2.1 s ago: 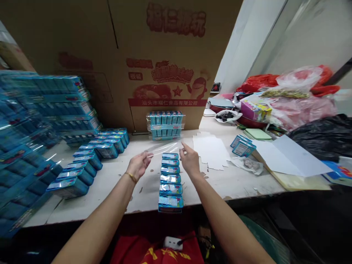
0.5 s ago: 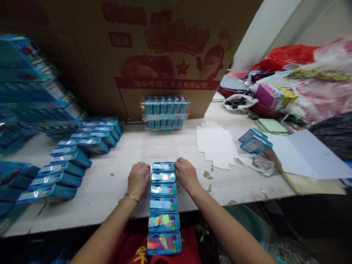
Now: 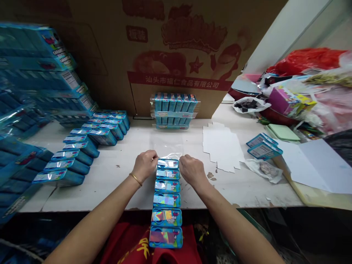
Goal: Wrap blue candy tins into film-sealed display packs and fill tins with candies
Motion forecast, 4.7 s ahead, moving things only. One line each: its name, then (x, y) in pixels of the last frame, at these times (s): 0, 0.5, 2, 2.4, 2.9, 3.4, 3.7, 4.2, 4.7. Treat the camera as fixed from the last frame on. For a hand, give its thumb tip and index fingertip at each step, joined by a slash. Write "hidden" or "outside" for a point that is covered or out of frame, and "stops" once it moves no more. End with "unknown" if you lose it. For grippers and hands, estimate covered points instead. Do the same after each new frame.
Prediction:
display tray of blue candy tins: (167, 200) (167, 200) (170, 192) (169, 191) (169, 190) (168, 178) (168, 175) (150, 169) (154, 165)
clear plastic film sleeve: (168, 147) (166, 148) (169, 180) (169, 182) (169, 183) (167, 176) (166, 176) (147, 170) (153, 167)
left hand: (157, 157)/(157, 160) (153, 173)/(154, 174) (151, 200)/(150, 200) (149, 205)/(151, 203) (155, 207)/(161, 198) (162, 215)/(165, 214) (151, 210)/(160, 208) (99, 177)/(109, 179) (125, 192)/(125, 181)
right hand: (182, 160)/(181, 164) (182, 175)/(181, 173) (186, 209)/(184, 211) (189, 221)/(181, 213) (160, 239)/(152, 226) (162, 217)/(157, 222) (157, 224)/(152, 225) (194, 157)/(190, 156) (174, 163)/(174, 162)

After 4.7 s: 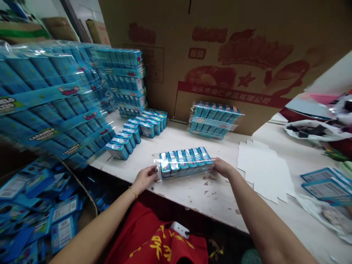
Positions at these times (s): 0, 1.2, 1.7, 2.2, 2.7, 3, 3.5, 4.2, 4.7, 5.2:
display tray of blue candy tins: (185, 162) (181, 162) (198, 123) (221, 93) (225, 97) stops
clear plastic film sleeve: (184, 163) (180, 162) (200, 120) (223, 91) (224, 97) stops
white and blue foldable cardboard tray: (265, 170) (265, 170) (265, 170) (265, 170) (266, 162) (274, 166) (190, 180) (188, 179) (188, 176) (188, 172)
left hand: (158, 176)/(158, 167) (155, 159)/(156, 165) (179, 101)/(175, 105) (207, 72)/(205, 75) (195, 132)/(190, 131) (185, 172)/(184, 168) (166, 197)/(176, 187) (178, 194)/(176, 197) (182, 194)/(176, 194) (187, 194)/(182, 194)
right hand: (205, 166)/(205, 165) (208, 148)/(210, 152) (235, 112)/(237, 116) unknown

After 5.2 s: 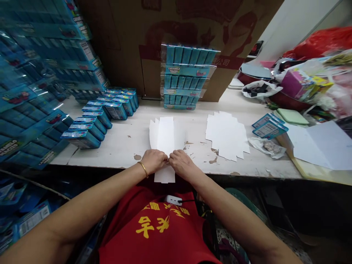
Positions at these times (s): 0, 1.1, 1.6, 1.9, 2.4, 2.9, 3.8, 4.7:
white and blue foldable cardboard tray: (166, 142) (166, 136) (167, 138) (165, 141) (166, 144) (162, 167) (162, 178) (162, 182)
left hand: (168, 160)/(163, 163) (165, 156)/(167, 152) (167, 163)/(167, 163) (166, 169)/(165, 168) (152, 124)/(145, 124) (150, 145)/(153, 138) (161, 148)/(160, 151) (162, 137)/(161, 149)
right hand: (171, 166)/(170, 163) (175, 161)/(175, 148) (175, 160)/(176, 145) (173, 164)/(174, 147) unknown

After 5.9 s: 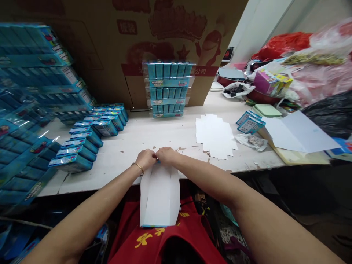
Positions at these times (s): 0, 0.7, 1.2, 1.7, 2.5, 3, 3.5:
white and blue foldable cardboard tray: (159, 194) (162, 163) (163, 155) (161, 155) (157, 166) (154, 170) (151, 166)
left hand: (157, 160)/(157, 161) (166, 195)/(169, 178) (159, 167)/(162, 163) (160, 168)/(153, 168) (151, 159)/(152, 157) (142, 163)/(145, 164) (137, 173)/(141, 165)

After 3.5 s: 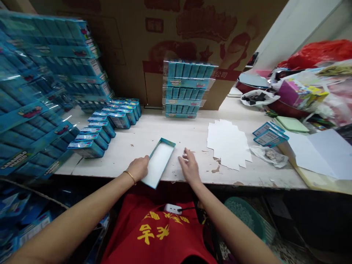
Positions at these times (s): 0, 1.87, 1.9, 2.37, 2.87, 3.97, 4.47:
bunch of four blue candy tins: (91, 142) (162, 144) (162, 144) (165, 143) stops
pair of blue candy tins: (102, 126) (102, 126) (102, 126) (103, 125) (108, 139) (120, 178) (159, 168)
left hand: (143, 167)/(148, 160) (154, 136)/(157, 131) (153, 137)/(157, 132) (102, 122)/(92, 105) (104, 142)/(104, 127) (126, 185)/(117, 158) (149, 175)/(151, 168)

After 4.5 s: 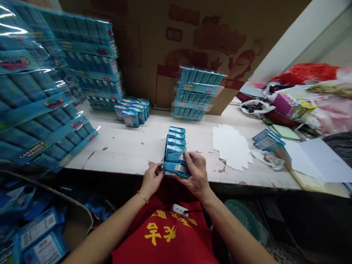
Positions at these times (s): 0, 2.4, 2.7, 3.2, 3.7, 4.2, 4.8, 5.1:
white and blue foldable cardboard tray: (167, 160) (180, 161) stops
pair of blue candy tins: (177, 164) (187, 166) stops
clear plastic film sleeve: hidden (223, 152) (192, 157) (185, 145) (181, 134) (175, 140) (193, 74) (177, 110)
right hand: (175, 174)/(185, 151) (228, 165)/(225, 164) (210, 164)/(203, 158) (184, 154)/(187, 161) (204, 141)/(201, 137) (194, 133)/(197, 127) (209, 95)/(211, 93) (189, 125)/(189, 127)

